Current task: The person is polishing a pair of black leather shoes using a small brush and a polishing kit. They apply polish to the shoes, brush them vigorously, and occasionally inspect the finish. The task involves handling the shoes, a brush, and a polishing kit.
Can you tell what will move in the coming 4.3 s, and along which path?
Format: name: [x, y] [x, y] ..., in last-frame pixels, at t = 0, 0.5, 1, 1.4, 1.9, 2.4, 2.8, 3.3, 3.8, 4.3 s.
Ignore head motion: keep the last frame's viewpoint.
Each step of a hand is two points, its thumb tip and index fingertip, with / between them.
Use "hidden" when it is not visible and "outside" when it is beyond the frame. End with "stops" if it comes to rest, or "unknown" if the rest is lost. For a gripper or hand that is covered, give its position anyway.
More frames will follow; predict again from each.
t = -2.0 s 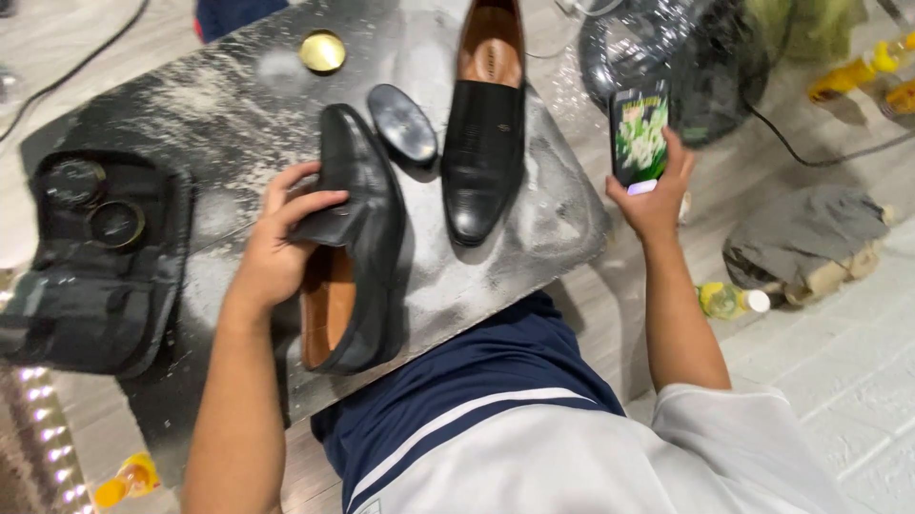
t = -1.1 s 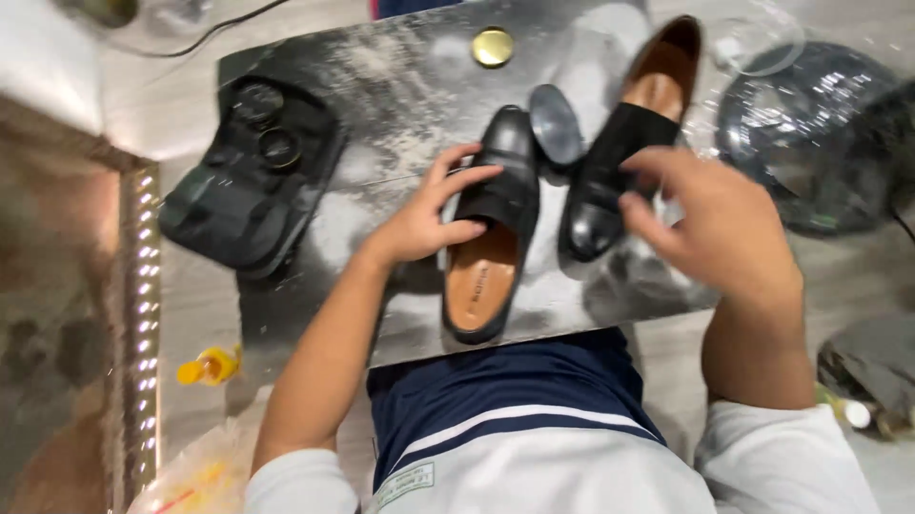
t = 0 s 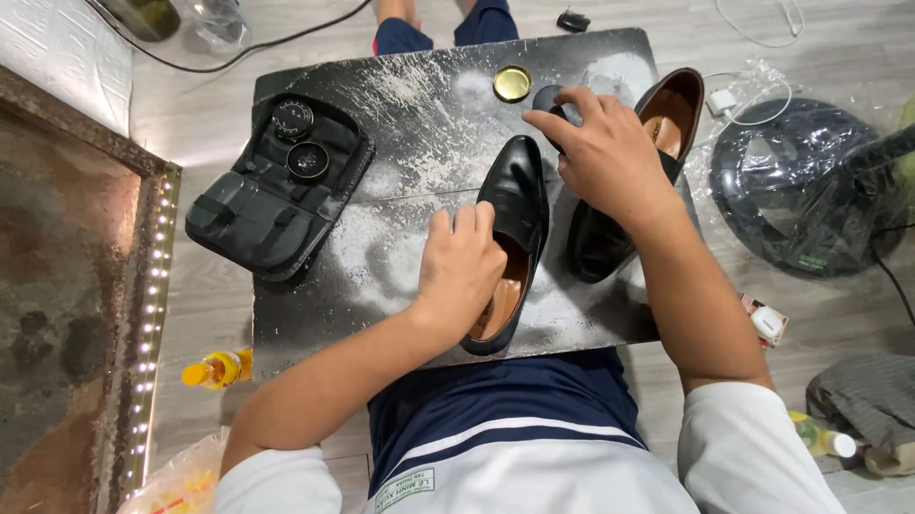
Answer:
oval black shoe brush: [553, 109] [561, 111] [511, 177] [532, 190] [529, 193] [529, 192] [519, 183] [576, 131] [570, 131] [558, 138]
small dark shoehorn: hidden hidden [441, 169] [443, 189] [452, 164] [454, 170] [477, 154] [470, 194] [459, 239] [477, 238]
left hand: [475, 250]/[467, 253] [505, 247]/[514, 246] [430, 160]/[425, 134] [436, 162]/[446, 124] [417, 151]/[437, 154] [442, 161]/[435, 154] [459, 184]/[451, 130] [459, 200]/[480, 146] [457, 214]/[490, 179] [438, 284]/[498, 194]
right hand: [573, 156]/[533, 113] [554, 145]/[572, 71] [513, 198]/[491, 167] [521, 196]/[511, 177] [520, 210]/[510, 186] [520, 205]/[511, 180] [510, 206]/[509, 170] [560, 152]/[582, 114] [556, 150]/[576, 115] [543, 162]/[559, 126]

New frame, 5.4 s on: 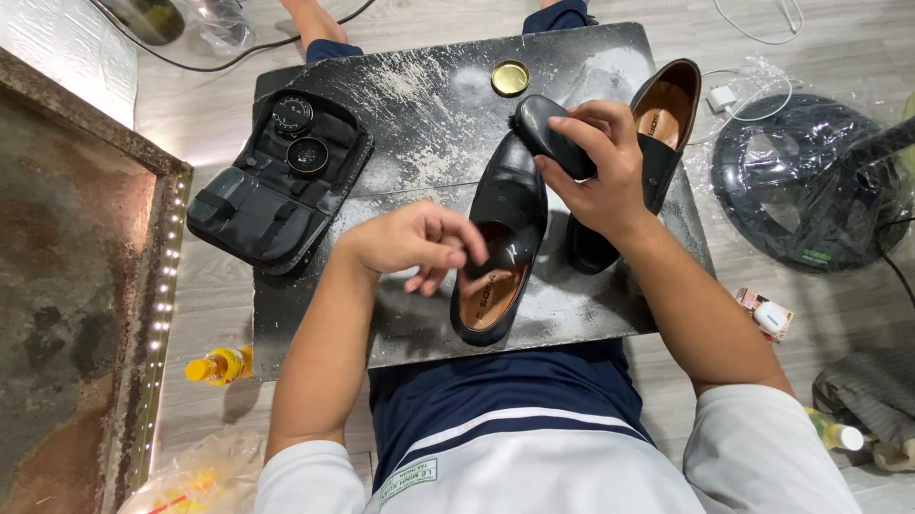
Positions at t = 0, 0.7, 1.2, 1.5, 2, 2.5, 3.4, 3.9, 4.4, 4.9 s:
black leather loafer: [502, 237] [505, 234] [506, 231] [499, 230] [497, 224] [492, 220] [471, 215] [469, 153] [446, 149] [440, 142]
oval black shoe brush: [553, 136] [547, 142] [546, 145] [542, 148] [539, 148] [539, 177] [530, 168] [644, 85] [521, 211] [514, 206]
left hand: [457, 260]/[476, 257] [509, 241]/[504, 225] [499, 231]/[510, 206] [490, 229]/[503, 210] [494, 254]/[500, 244] [495, 256]/[483, 249] [463, 220]/[482, 191] [478, 226]/[462, 217] [465, 211]/[457, 181] [461, 207]/[453, 164]
right hand: [537, 150]/[553, 116] [528, 157]/[540, 124] [529, 160]/[541, 128] [526, 161]/[534, 131] [524, 165]/[526, 133] [522, 203]/[511, 150] [529, 198]/[523, 171] [653, 101]/[673, 51] [522, 230]/[500, 186] [668, 105]/[691, 48]

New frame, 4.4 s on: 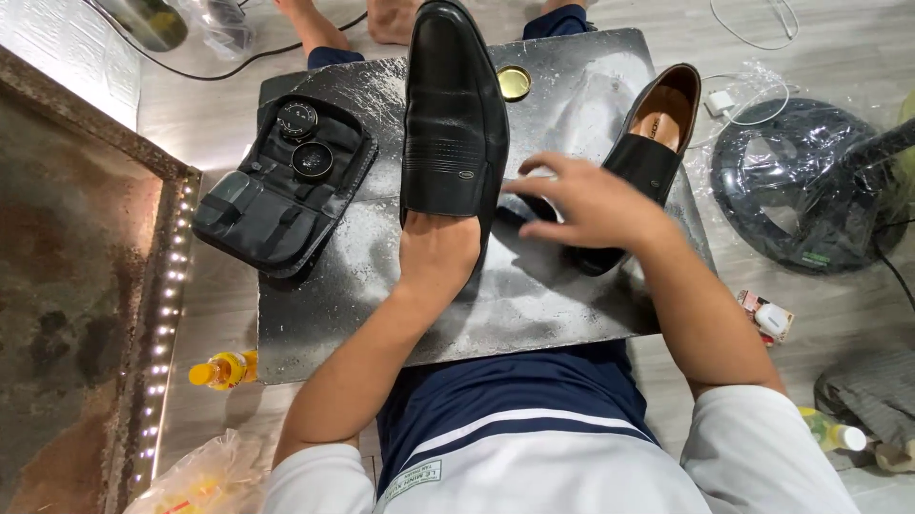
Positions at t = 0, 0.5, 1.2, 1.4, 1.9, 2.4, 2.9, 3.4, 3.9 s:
black leather loafer: [452, 150] [446, 144] [441, 145] [430, 141] [397, 132] [403, 128] [347, 133] [361, 128] [413, 126]
black leather loafer: [642, 166] [640, 167] [659, 152] [663, 140] [630, 184] [554, 84] [468, 112] [469, 118] [507, 103]
oval black shoe brush: [526, 211] [486, 294] stops
left hand: [470, 212]/[463, 182] [466, 208]/[458, 165] [463, 211]/[454, 192] [454, 207]/[443, 187] [447, 191]/[432, 151] [440, 176]/[426, 153] [420, 182]/[399, 158] [418, 183]/[411, 180] [446, 184]/[442, 190]
right hand: [527, 231]/[505, 187] [671, 107]/[694, 51] [755, 67]/[780, 34] [763, 75]/[779, 39] [694, 138]/[665, 86] [635, 129]/[623, 126] [541, 194]/[538, 167] [501, 232]/[500, 171] [518, 207]/[537, 137]

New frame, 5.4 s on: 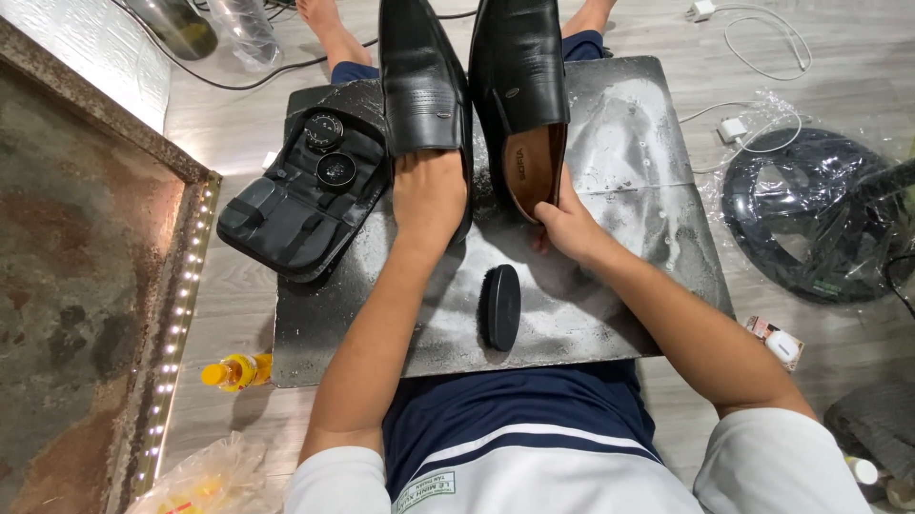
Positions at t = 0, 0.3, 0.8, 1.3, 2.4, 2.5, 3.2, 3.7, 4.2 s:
black leather loafer: [426, 103] [422, 99] [405, 111] [420, 109] stops
black leather loafer: [519, 97] [516, 101] [505, 110] stops
right hand: [542, 209]/[539, 155] [549, 215]/[536, 171] [543, 216]/[525, 187] [536, 205]/[523, 179] [540, 195]/[529, 182] [541, 195]/[531, 177] [541, 195]/[530, 175] [542, 196]/[533, 172] [543, 196]/[535, 168]

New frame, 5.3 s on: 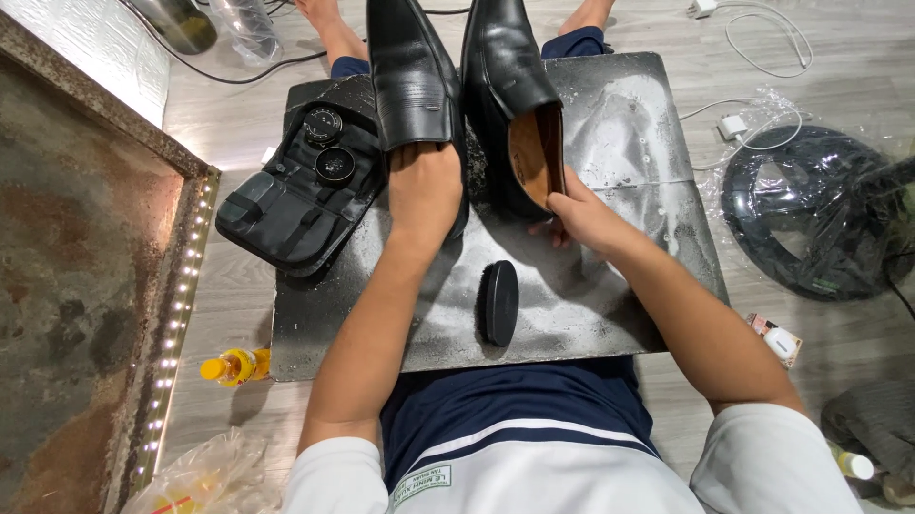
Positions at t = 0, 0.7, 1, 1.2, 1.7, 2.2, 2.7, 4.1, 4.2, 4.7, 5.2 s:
black leather loafer: [417, 103] [493, 316] [481, 303] [465, 292] [447, 207] [455, 195] [455, 195] [466, 198] [466, 198] [463, 198] [457, 175]
black leather loafer: [512, 103] [636, 76] [622, 69] [623, 92] [645, 119] [657, 113] [647, 119] [651, 121] [651, 121] [641, 128] [633, 142]
left hand: [444, 157]/[446, 163] [435, 335]/[426, 316] [439, 352]/[426, 334] [422, 349]/[420, 338] [466, 241]/[446, 246] [468, 219]/[455, 226] [478, 223]/[462, 231] [472, 231]/[466, 230] [473, 232]/[468, 229] [477, 219]/[460, 232] [478, 187]/[462, 201]
right hand: [549, 200]/[533, 177] [665, 143]/[651, 127] [652, 131]/[649, 118] [659, 129]/[647, 102] [686, 129]/[695, 105] [717, 128]/[718, 99] [718, 119]/[716, 95] [710, 134]/[715, 104] [707, 137]/[715, 104] [684, 132]/[674, 112] [629, 195]/[607, 175]

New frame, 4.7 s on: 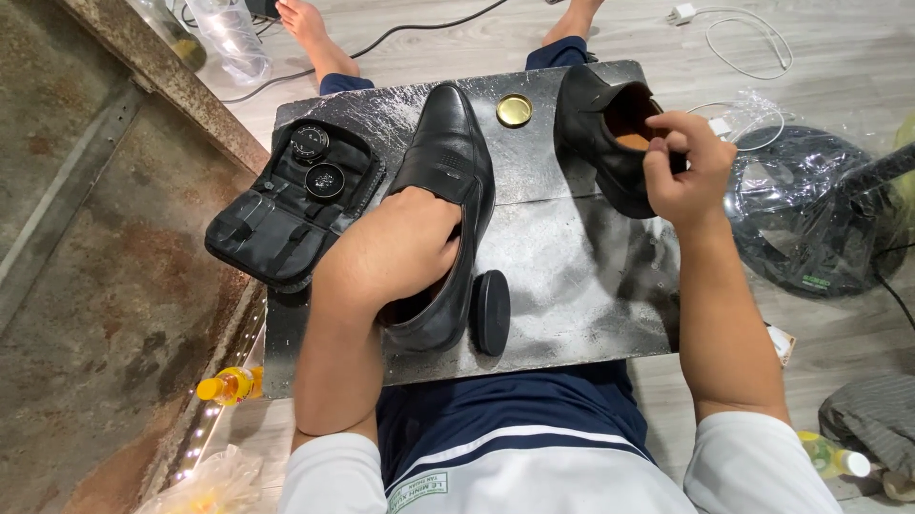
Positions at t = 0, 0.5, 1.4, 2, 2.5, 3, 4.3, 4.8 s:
black leather loafer: [443, 211] [442, 188] [459, 196] [488, 216] [484, 217] [485, 222] [485, 217] [486, 228]
black leather loafer: [612, 136] [607, 150] [597, 153] stops
oval black shoe brush: [490, 313] [490, 313] [500, 304] [489, 262] [512, 239] [535, 205] [494, 237] [520, 197]
left hand: [458, 232]/[442, 244] [463, 199]/[448, 213] [461, 218]/[455, 221] [501, 242]/[502, 232] [490, 237]/[485, 232] [500, 233]/[497, 232] [490, 234]/[485, 230] [491, 231]/[496, 220]
right hand: [659, 137]/[648, 118] [611, 200]/[588, 182] [499, 312]/[470, 291] [483, 289]/[461, 249] [513, 269]/[486, 224] [523, 234]/[509, 182] [502, 265]/[472, 235] [522, 227]/[502, 185]

